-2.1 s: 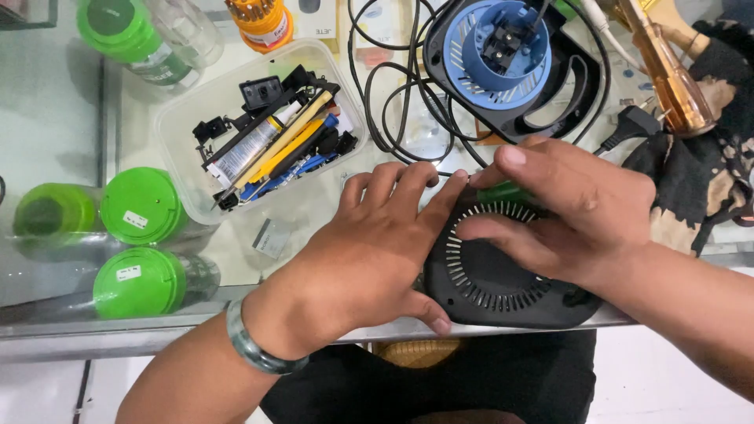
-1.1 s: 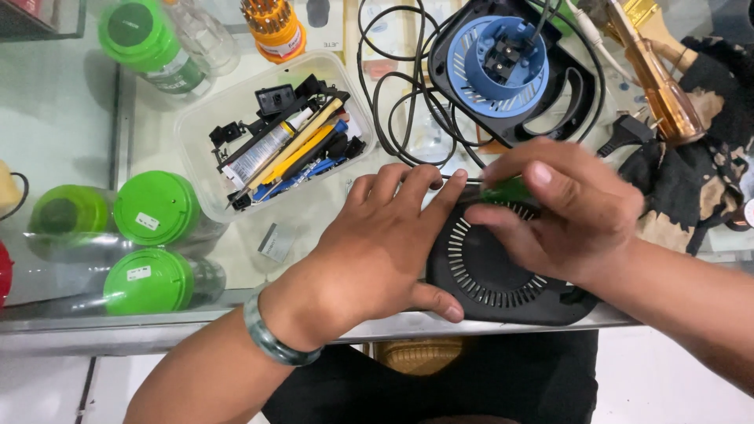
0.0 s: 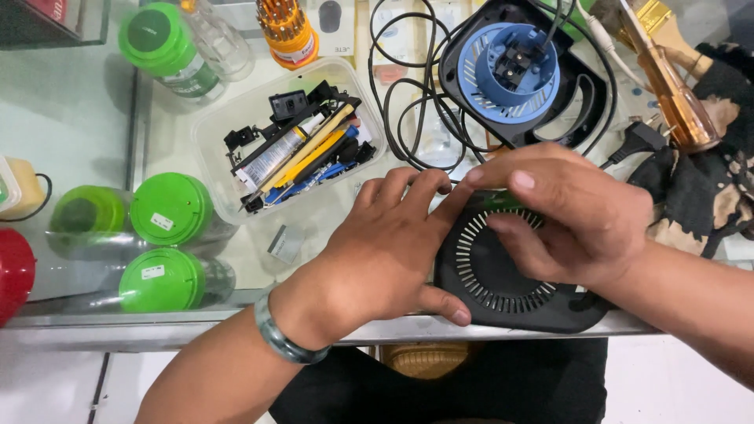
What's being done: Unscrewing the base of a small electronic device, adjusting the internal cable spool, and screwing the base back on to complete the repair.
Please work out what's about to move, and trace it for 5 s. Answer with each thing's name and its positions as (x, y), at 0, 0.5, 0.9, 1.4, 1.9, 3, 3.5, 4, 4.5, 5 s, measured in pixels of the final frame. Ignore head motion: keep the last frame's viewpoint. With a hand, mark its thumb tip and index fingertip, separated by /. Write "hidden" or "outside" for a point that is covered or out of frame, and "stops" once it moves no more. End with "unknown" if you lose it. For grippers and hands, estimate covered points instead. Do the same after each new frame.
black vented reel cover: (514, 259) (513, 260) (513, 260) (513, 262) (513, 262) (516, 261) (511, 268) (535, 268) (530, 206) (474, 128)
small green screwdriver: (501, 199) (510, 200) (519, 188) (513, 188) (500, 211) (514, 188) (620, 150) outside (740, 107) (666, 159)
left hand: (467, 325)/(472, 181) (466, 322)/(467, 200) (466, 322)/(471, 179) (468, 319)/(470, 179) (465, 320)/(458, 207) (466, 321)/(472, 193) (463, 320)/(465, 205) (489, 363)/(543, 211) (461, 196)/(497, 167) (416, 103)/(384, 150)
right hand: (492, 218)/(512, 176) (514, 210)/(508, 162) (490, 191)/(530, 143) (487, 218)/(518, 155) (505, 201)/(455, 186) (507, 194)/(509, 162) (538, 215)/(510, 180) (750, 112)/outside (711, 134)/(696, 113) (634, 206)/(660, 171)

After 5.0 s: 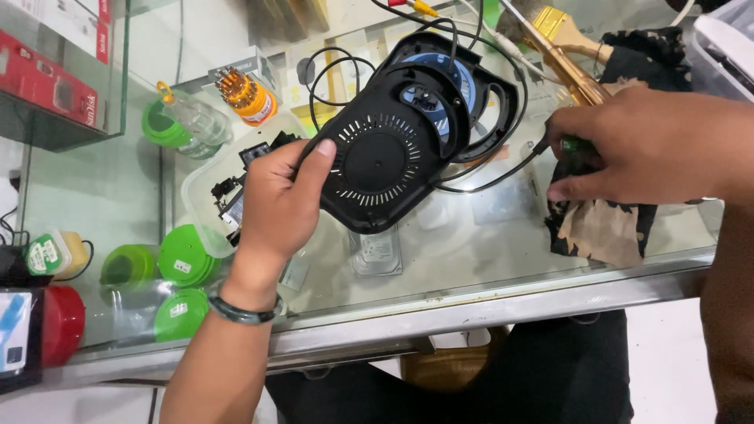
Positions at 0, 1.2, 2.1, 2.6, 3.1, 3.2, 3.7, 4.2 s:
black vented reel cover: (379, 155) (398, 162) (284, 70) (224, 56) (239, 55) (247, 55) (351, 103) (400, 227)
small green screwdriver: (574, 148) (530, 105) (641, 71) outside outside outside (529, 89) (524, 177)
camouflage cloth: (607, 206) (607, 206) (607, 206) (667, 88) (714, 2) (651, 55) stops
left hand: (326, 145)/(309, 186) (275, 162)/(322, 206) (190, 116)/(219, 78) (145, 128)/(160, 80) (154, 122)/(167, 92) (160, 117)/(187, 80) (250, 122)/(275, 95) (364, 280)/(402, 197)
right hand: (555, 195)/(574, 160) (490, 126)/(507, 137) (561, 109)/(575, 53) (733, 59)/(713, 56) outside outside (469, 91)/(453, 51) (487, 204)/(457, 178)

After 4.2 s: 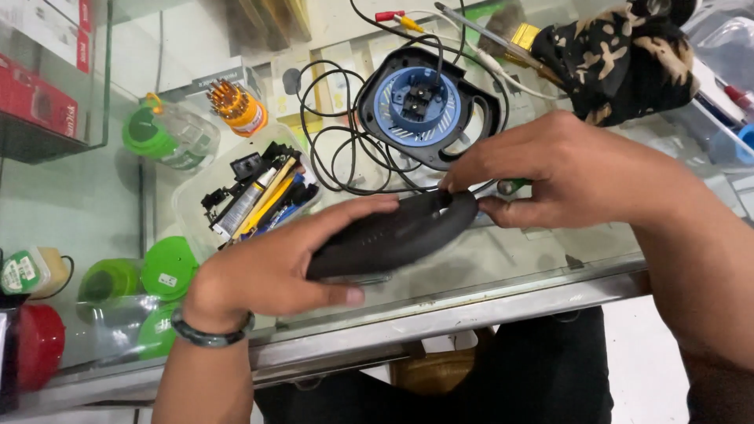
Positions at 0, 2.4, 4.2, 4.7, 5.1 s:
black vented reel cover: (395, 236) (391, 250) (394, 252) (399, 259) (399, 260)
small green screwdriver: (510, 186) hidden hidden (496, 257) (487, 251)
left hand: (361, 288)/(395, 206) (461, 311)/(463, 245) (459, 308)/(467, 264) (459, 317)/(478, 272) (463, 315)/(480, 269)
right hand: (477, 212)/(448, 188) (460, 255)/(445, 192) (588, 279)/(530, 232) (496, 290)/(490, 253) (477, 289)/(501, 250)

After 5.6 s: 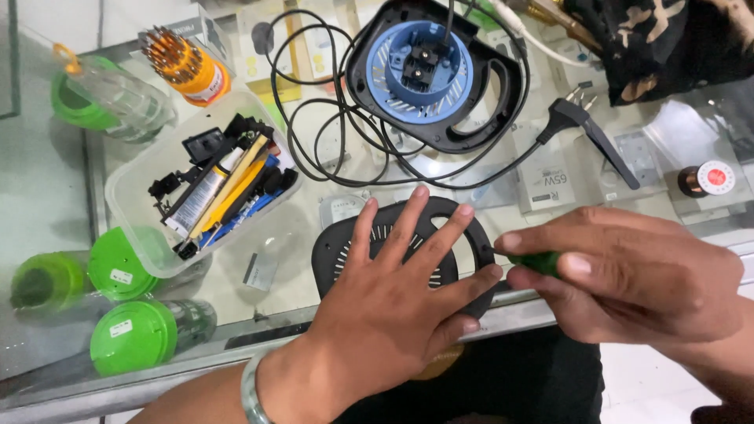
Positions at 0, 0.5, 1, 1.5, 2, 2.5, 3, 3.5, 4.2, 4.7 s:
small green screwdriver: (536, 261) (542, 241) (528, 263) (526, 257) (535, 241) (526, 246) (519, 268) (524, 250) (545, 243) (534, 241)
right hand: (525, 285)/(550, 252) (501, 263)/(574, 233) (545, 265)/(533, 254) (525, 265)/(542, 242) (501, 246)/(550, 212) (506, 269)/(553, 230) (524, 272)/(530, 258) (522, 250)/(540, 233) (534, 252)/(537, 210) (527, 250)/(562, 226)

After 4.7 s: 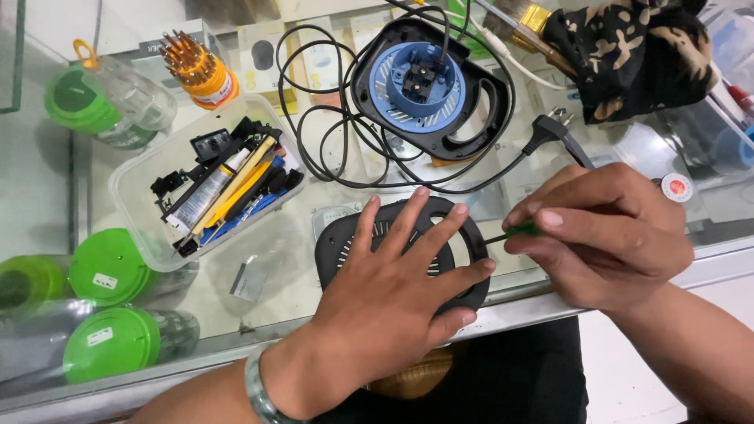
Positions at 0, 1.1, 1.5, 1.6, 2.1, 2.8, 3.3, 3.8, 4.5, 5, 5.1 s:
black vented reel cover: (401, 254) (400, 196) (440, 235) (439, 242) (440, 264) (454, 207) (459, 181) (372, 54) outside (433, 86) (426, 108)
small green screwdriver: (521, 231) (656, 33) (545, 159) (539, 164) (513, 168) (550, 110) (553, 74) (578, 51) (567, 88) (562, 107) (562, 107)
left hand: (472, 316)/(490, 265) (381, 260)/(380, 214) (377, 212)/(410, 197) (384, 216)/(414, 203) (397, 207)/(432, 204) (388, 201)/(415, 190) (377, 223)/(399, 157) (293, 163)/(271, 77) (237, 108)/(209, 45) (336, 161)/(363, 131) (329, 159)/(351, 163)
right hand: (514, 240)/(545, 214) (635, 49)/(622, 30) (538, 179)/(501, 153) (527, 188)/(494, 158) (478, 184)/(480, 184) (520, 127)/(517, 144) (529, 87)/(530, 115) (570, 50)/(531, 56) (517, 84)/(519, 61) (489, 126)/(461, 126) (492, 129)/(466, 135)

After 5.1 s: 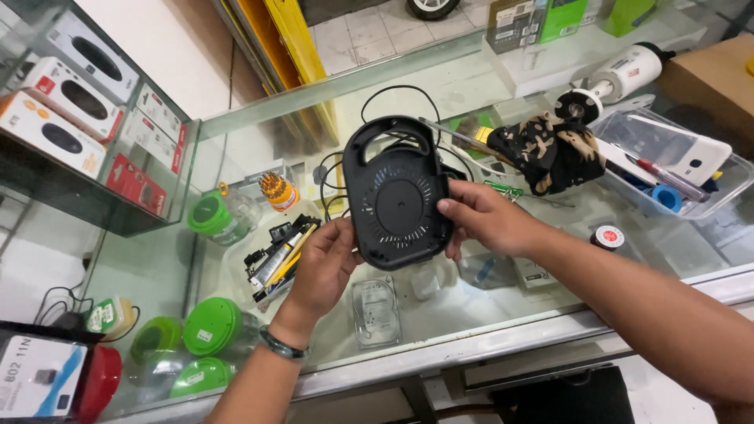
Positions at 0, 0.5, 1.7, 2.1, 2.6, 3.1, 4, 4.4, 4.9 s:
black vented reel cover: (398, 196) (520, 75) (511, 105) (453, 143) (465, 168) (475, 165) stops
black cable reel with blue spool and cord: (395, 145) (433, 179) (420, 205) (380, 213) (370, 221) (394, 210) (409, 200) (409, 198) (391, 224)
left hand: (346, 230)/(361, 232) (382, 168)/(378, 162) (361, 207)/(356, 184) (352, 232)/(344, 210) (360, 236)/(359, 219) (381, 236)/(372, 200) (399, 253)/(389, 209) (401, 254)/(384, 204) (344, 231)/(389, 222)
right hand: (442, 204)/(428, 209) (522, 131)/(522, 104) (552, 106)/(531, 95) (491, 147)/(478, 122) (504, 138)/(497, 131) (408, 258)/(422, 190) (417, 250)/(431, 195) (418, 246)/(431, 192) (406, 281)/(408, 217)

